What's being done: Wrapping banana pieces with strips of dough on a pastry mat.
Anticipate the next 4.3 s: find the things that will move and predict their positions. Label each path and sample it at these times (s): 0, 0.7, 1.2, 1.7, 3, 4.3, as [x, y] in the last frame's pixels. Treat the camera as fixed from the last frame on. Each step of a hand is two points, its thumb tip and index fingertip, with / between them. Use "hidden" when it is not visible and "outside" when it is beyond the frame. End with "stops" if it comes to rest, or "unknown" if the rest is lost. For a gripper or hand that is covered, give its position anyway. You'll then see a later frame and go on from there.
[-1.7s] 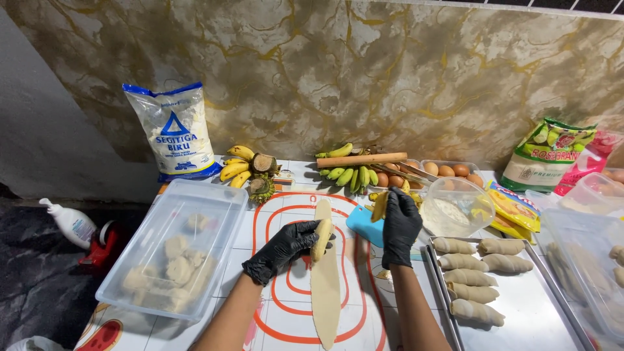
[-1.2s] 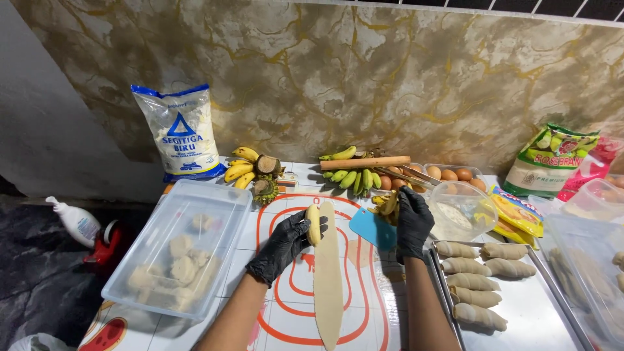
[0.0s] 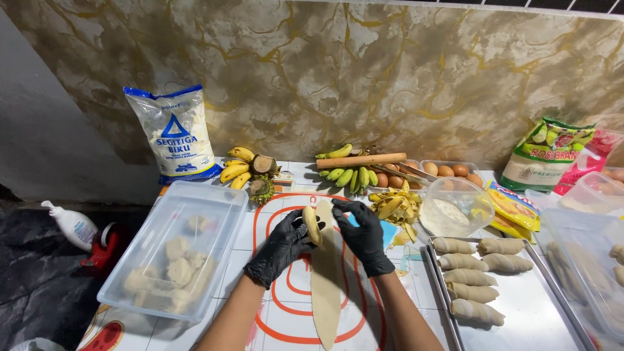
peeled banana: [312, 225] [307, 218] [299, 212] [301, 212] [304, 215] [305, 216]
left hand: [309, 227]/[310, 212] [305, 221]/[301, 206] [295, 216]/[289, 203] [296, 216]/[290, 204] [300, 219]/[294, 205] [302, 216]/[296, 202]
right hand: [332, 210]/[334, 205] [324, 216]/[324, 217] [359, 197]/[362, 196] [399, 197]/[408, 190] [332, 217]/[329, 213] [393, 197]/[405, 180]

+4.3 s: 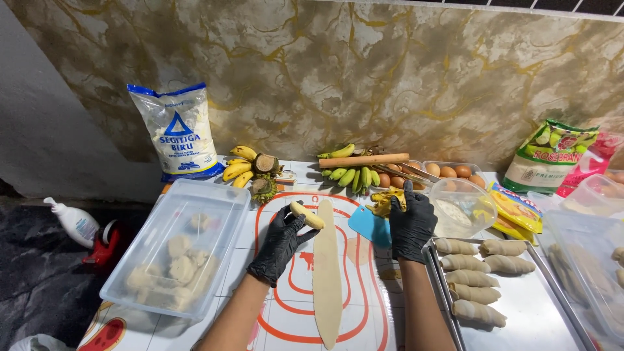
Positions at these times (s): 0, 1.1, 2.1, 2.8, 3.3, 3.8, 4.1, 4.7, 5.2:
peeled banana: [307, 215] [289, 211] stops
blue plastic dough scraper: [371, 226] [349, 222] [333, 232] [302, 206] [299, 207] [295, 209] [292, 212] [284, 217] [275, 219]
left hand: [304, 216]/[298, 202] [288, 203]/[279, 203] [287, 200]/[279, 201] stops
right hand: [395, 198]/[408, 181] [354, 238]/[374, 222] [349, 225]/[358, 215] [319, 199]/[328, 196] [320, 197]/[328, 196] [316, 195]/[329, 193] [317, 197]/[330, 195] [316, 205]/[328, 201] [315, 209]/[326, 205]

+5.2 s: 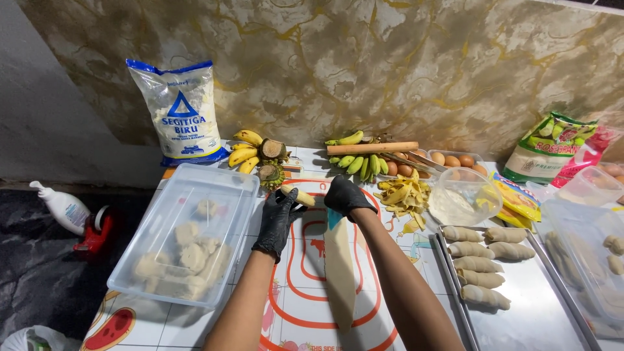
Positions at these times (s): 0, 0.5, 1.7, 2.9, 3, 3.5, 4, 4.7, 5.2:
blue plastic dough scraper: [332, 214] [331, 210] [339, 217] [332, 228] [333, 228] [334, 216] [338, 251] stops
right hand: [327, 198]/[336, 195] [325, 191]/[337, 184] [333, 204]/[341, 184] [324, 212]/[337, 185] [321, 218]/[338, 185] [329, 198]/[343, 173] [329, 230]/[334, 211] stops

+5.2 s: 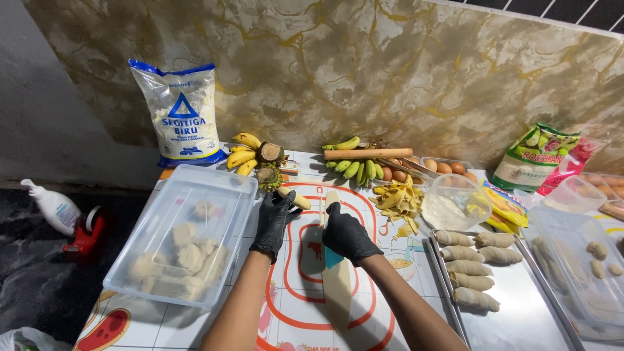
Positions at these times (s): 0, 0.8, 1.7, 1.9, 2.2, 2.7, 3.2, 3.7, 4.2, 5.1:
blue plastic dough scraper: [331, 253] [333, 256] [333, 259] [333, 265] [334, 271] [336, 289] [337, 304] [340, 323] [343, 336] [374, 265]
right hand: [321, 232]/[329, 214] [324, 235]/[330, 218] [321, 236]/[329, 218] [321, 240]/[330, 220] [322, 246]/[333, 223] [327, 259]/[335, 239] [327, 277]/[339, 248] [333, 292]/[330, 270] [330, 306]/[332, 281] [373, 242]/[376, 233]

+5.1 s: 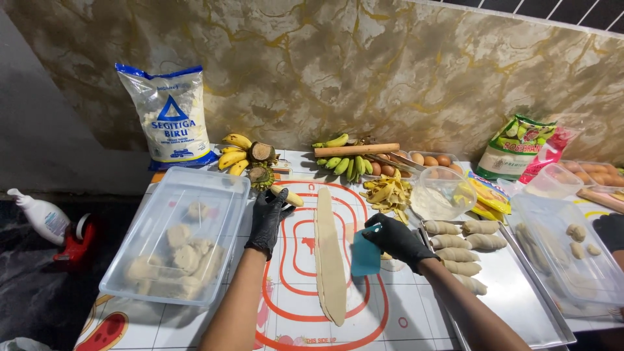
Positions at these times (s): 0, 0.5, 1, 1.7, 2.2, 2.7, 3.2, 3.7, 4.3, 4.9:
blue plastic dough scraper: [366, 253] [391, 233] [391, 233] [391, 233] [391, 233] [391, 233] [394, 230] [384, 229] [342, 193] [337, 191]
thin dough trimming: [319, 273] [319, 273] [317, 269] [318, 286] [351, 207] hidden hidden hidden hidden hidden
right hand: [365, 234]/[367, 226] [365, 217]/[366, 209] [316, 231]/[317, 217] [319, 299]/[319, 280] [353, 205]/[352, 202] [358, 192]/[353, 187] [370, 231]/[393, 225] [363, 235]/[379, 216] [330, 188]/[338, 189] [327, 185]/[334, 186]

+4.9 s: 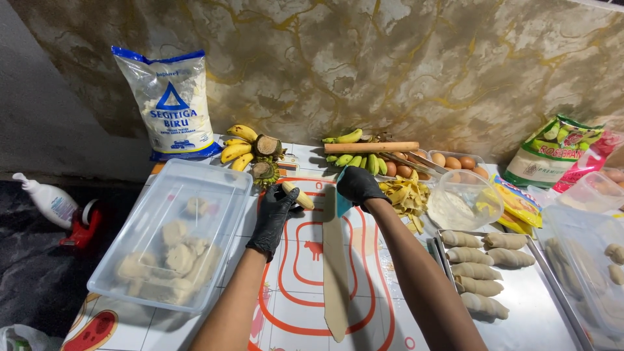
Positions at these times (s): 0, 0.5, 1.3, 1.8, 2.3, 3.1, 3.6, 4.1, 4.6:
blue plastic dough scraper: [342, 199] [341, 198] [340, 198] [346, 196] [339, 215] [338, 216] [336, 216] [337, 220] [339, 227]
left hand: [300, 187]/[290, 184] [299, 187]/[290, 185] [301, 187]/[291, 184] [303, 190]/[295, 181] [303, 190]/[297, 180] [305, 195]/[300, 184] [327, 211]/[321, 200] [335, 218]/[321, 206] [333, 215]/[318, 211]
right hand: [335, 186]/[343, 187] [333, 185]/[343, 186] [334, 182]/[344, 182] [341, 179]/[354, 174] [334, 195]/[349, 184] [336, 195]/[348, 182] [331, 190]/[342, 184] [332, 191]/[346, 182] [338, 193]/[350, 188]

